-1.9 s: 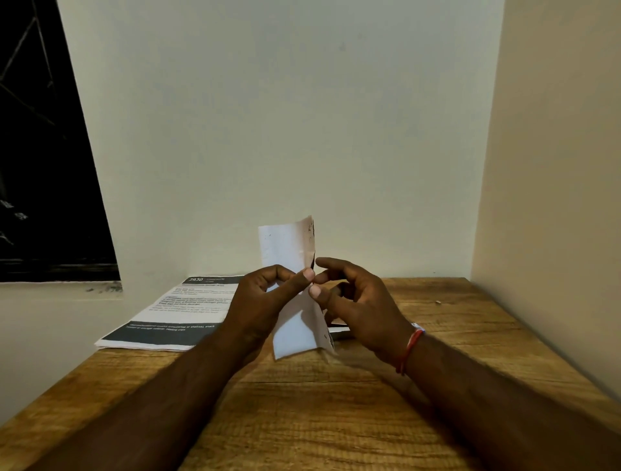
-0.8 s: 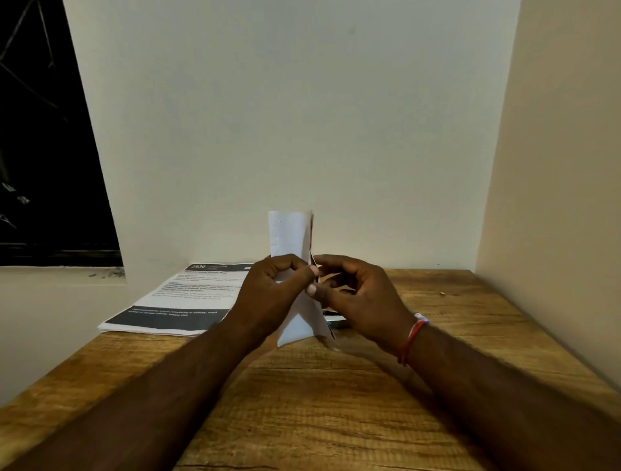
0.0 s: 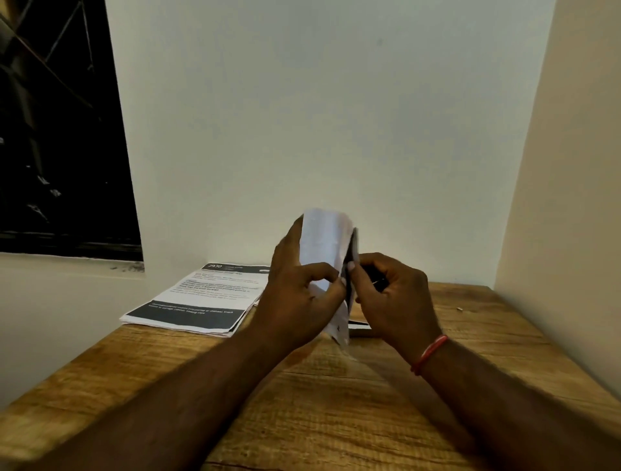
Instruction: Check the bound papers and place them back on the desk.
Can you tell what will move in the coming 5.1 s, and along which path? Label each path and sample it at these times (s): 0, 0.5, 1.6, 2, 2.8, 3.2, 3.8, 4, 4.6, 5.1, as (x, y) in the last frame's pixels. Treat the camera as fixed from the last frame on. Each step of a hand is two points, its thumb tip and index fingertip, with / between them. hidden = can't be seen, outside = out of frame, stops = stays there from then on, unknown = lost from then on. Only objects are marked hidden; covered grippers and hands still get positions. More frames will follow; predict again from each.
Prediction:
folded stapled white papers: (329, 272) (327, 276) (332, 279) (344, 270) (336, 275) (336, 268) (337, 272) (333, 275) (336, 279) (338, 274)
left hand: (346, 276)/(344, 283) (344, 271)/(331, 258) (330, 263)/(334, 271) (337, 280)/(335, 279) (331, 267)/(334, 276) (339, 277)/(332, 276) (337, 290)/(333, 295) (334, 288)/(330, 295) (330, 284)/(326, 292) (337, 287)/(331, 294)
right hand: (356, 265)/(346, 266) (346, 275)/(339, 275) (354, 268)/(343, 267) (363, 264)/(352, 264) (349, 271)/(346, 286) (354, 268)/(352, 281) (345, 287)/(344, 298) (340, 298)/(341, 302) (349, 282)/(342, 291) (353, 276)/(346, 287)

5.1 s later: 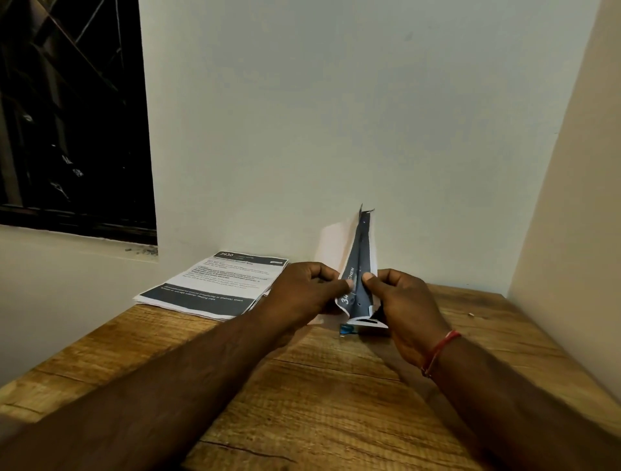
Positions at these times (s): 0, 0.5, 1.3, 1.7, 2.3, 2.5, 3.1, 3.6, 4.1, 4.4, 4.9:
folded stapled white papers: (350, 269) (346, 265) (326, 286) (344, 279) (345, 279) (344, 277) (343, 291) (338, 294) (321, 311) stops
left hand: (349, 282)/(342, 288) (346, 283)/(335, 293) (330, 271)/(328, 278) (344, 273)/(341, 274) (342, 271)/(341, 277) (341, 270)/(340, 278) (344, 271)/(344, 275) (343, 265)/(343, 275) (337, 257)/(339, 267) stops
right hand: (365, 272)/(357, 282) (355, 290)/(363, 276) (338, 307)/(336, 290) (356, 277)/(355, 291) (359, 277)/(356, 291) (359, 277)/(357, 292) (362, 272)/(357, 285) (359, 274)/(351, 278) (342, 286)/(337, 294) (359, 270)/(348, 276) (362, 268)/(349, 272)

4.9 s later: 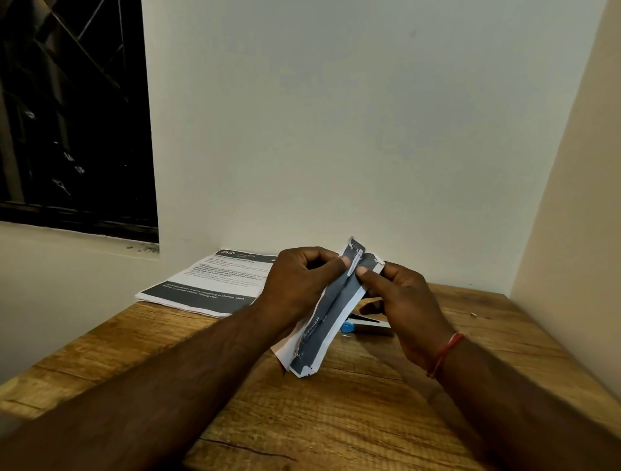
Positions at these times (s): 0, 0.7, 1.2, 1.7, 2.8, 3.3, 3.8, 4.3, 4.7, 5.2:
folded stapled white papers: (328, 309) (335, 293) (344, 300) (344, 300) (330, 260) (269, 274) (265, 293) (276, 296) stops
blue and silver stapler: (366, 325) (366, 325) (366, 325) (366, 325) (366, 325) (366, 325) (367, 325) (390, 311) (387, 321) (387, 321)
small purple staple box: hidden hidden hidden hidden hidden hidden hidden hidden (440, 340) (415, 325)
left hand: (342, 257)/(344, 266) (327, 252)/(310, 245) (325, 259)/(321, 256) (322, 251)/(318, 270) (298, 242)/(296, 247) (240, 259)/(236, 255) (258, 270)/(238, 256) (296, 267)/(274, 250) (301, 267)/(278, 251) (302, 267)/(279, 252)
right hand: (365, 267)/(352, 271) (381, 265)/(364, 260) (388, 265)/(379, 264) (386, 262)/(378, 264) (341, 304)/(344, 288) (355, 293)/(364, 286) (360, 330)/(365, 323) (389, 317)/(404, 322) (418, 289)/(440, 308) (415, 338)/(406, 307)

